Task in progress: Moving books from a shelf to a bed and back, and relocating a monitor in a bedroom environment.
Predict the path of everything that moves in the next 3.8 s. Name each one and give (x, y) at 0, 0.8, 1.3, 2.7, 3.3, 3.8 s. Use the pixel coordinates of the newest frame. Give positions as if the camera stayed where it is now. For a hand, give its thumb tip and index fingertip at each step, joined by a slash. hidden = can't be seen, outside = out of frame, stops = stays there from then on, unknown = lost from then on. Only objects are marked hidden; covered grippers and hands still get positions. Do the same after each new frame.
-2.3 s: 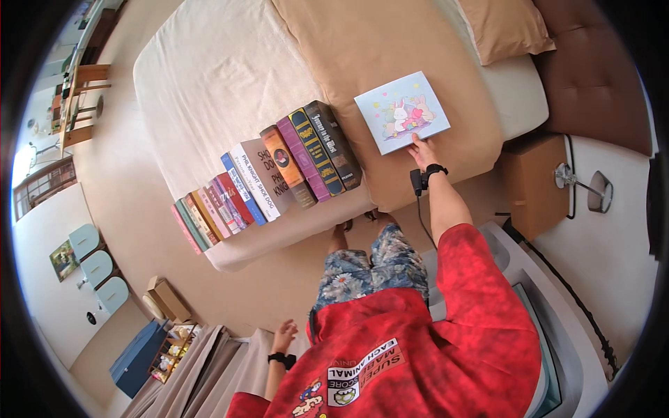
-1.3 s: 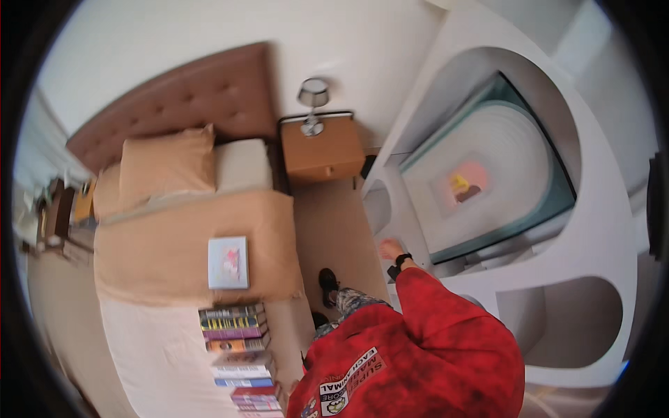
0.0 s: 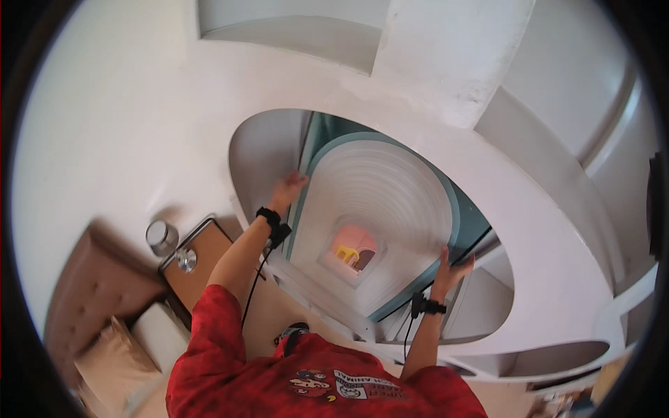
large teal framed arch picture: (371, 214) (371, 232) (377, 233) outside outside outside
left hand: (305, 179)/(298, 177) (323, 129)/(314, 131) (316, 122)/(312, 125) (419, 344)/(418, 306) (498, 409)/(495, 374) (543, 411)/(541, 396)
right hand: (445, 249)/(473, 254) (444, 248)/(466, 257) (420, 291)/(448, 306) outside unknown

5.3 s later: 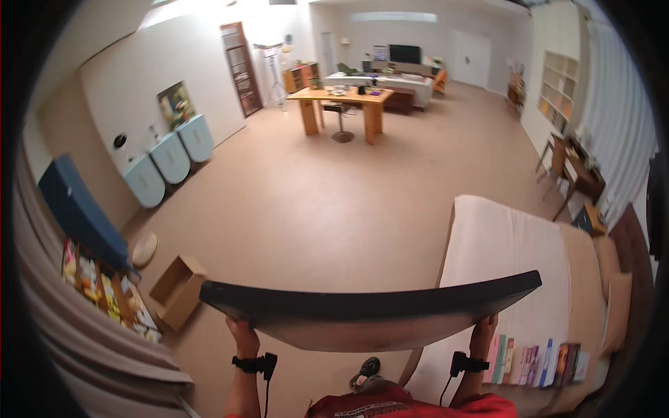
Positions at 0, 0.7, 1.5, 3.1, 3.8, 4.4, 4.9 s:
large teal framed arch picture: (371, 319) (453, 272) (444, 304) stops
left hand: (238, 317)/(236, 302) (405, 190)/(408, 196) (445, 250)/(449, 252) (356, 313)/(354, 310) (372, 370)/(369, 368) (418, 395)/(414, 394) (490, 404)/(484, 402)
right hand: (487, 312)/(486, 299) (466, 356)/(477, 361) (409, 368)/(415, 375) outside outside outside outside

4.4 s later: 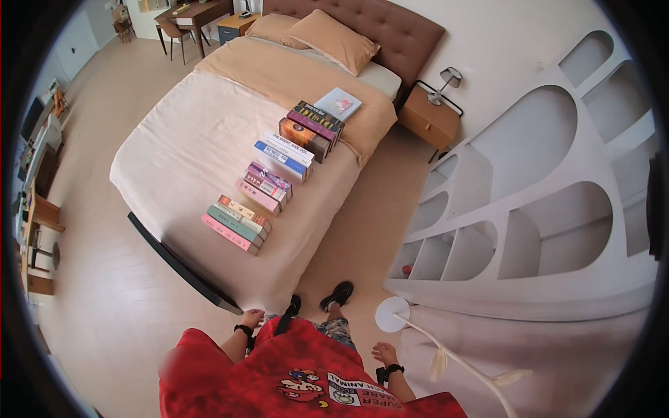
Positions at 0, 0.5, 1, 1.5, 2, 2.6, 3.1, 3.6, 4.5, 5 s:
thick orange and brown book: (302, 137) (302, 137) (302, 137) (302, 137) (295, 135) (301, 63) (478, 12) (572, 57) (584, 74) (584, 75)
left hand: (263, 312)/(263, 313) (294, 253)/(292, 255) (315, 229)/(313, 232) (307, 150)/(290, 153) (306, 152)/(286, 157) (283, 59)/(276, 69) (460, 23)/(447, 10) (564, 53)/(564, 44) (573, 78)/(576, 70) (572, 79)/(576, 68)
right hand: (377, 347)/(377, 344) (404, 297)/(402, 297) (412, 262)/(410, 263) (430, 237)/(428, 239) (435, 214)/(433, 217) (435, 202)/(433, 204) (451, 184)/(448, 185) (471, 179)/(471, 181) (461, 179)/(459, 183) (463, 179)/(460, 184)

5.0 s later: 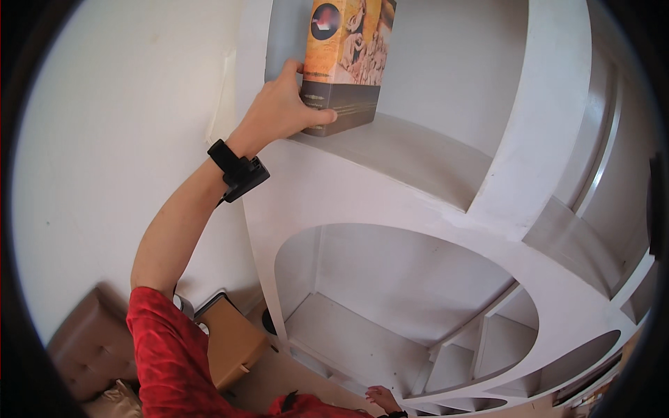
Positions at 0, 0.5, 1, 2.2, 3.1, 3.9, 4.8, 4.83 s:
thick orange and brown book: (347, 61) (340, 58) (340, 58) (340, 58) (340, 58) (340, 58) (340, 58) (334, 66)
purple hardcover book: hidden hidden hidden hidden hidden (71, 262) (351, 78) (352, 77)
left hand: (332, 118)/(303, 69) (256, 155)/(223, 115) outside unknown
right hand: (369, 391)/(369, 390) (376, 389)/(372, 385) (361, 391)/(360, 390) (315, 407)/(316, 402) (309, 412)/(311, 408) (310, 383)/(307, 376) (346, 147)/(405, 118) (344, 144)/(404, 116)

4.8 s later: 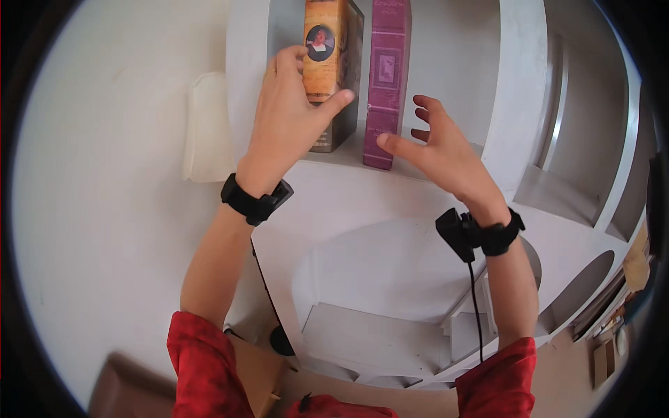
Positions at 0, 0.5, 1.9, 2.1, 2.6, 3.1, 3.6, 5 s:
purple hardcover book: (386, 78) (374, 78) (373, 75) (373, 67) (370, 73) stops
left hand: (357, 101)/(313, 62) (336, 116)/(296, 69) (347, 143)/(325, 85) (344, 143)/(322, 84) (322, 194)/(292, 126) (317, 376)/(318, 376) (346, 381)/(343, 380) (356, 395)/(356, 392)
right hand: (390, 140)/(421, 110) (363, 141)/(385, 116) (366, 149)/(383, 125) (365, 151)/(382, 126) (394, 173)/(410, 135) outside/(439, 417) outside unknown

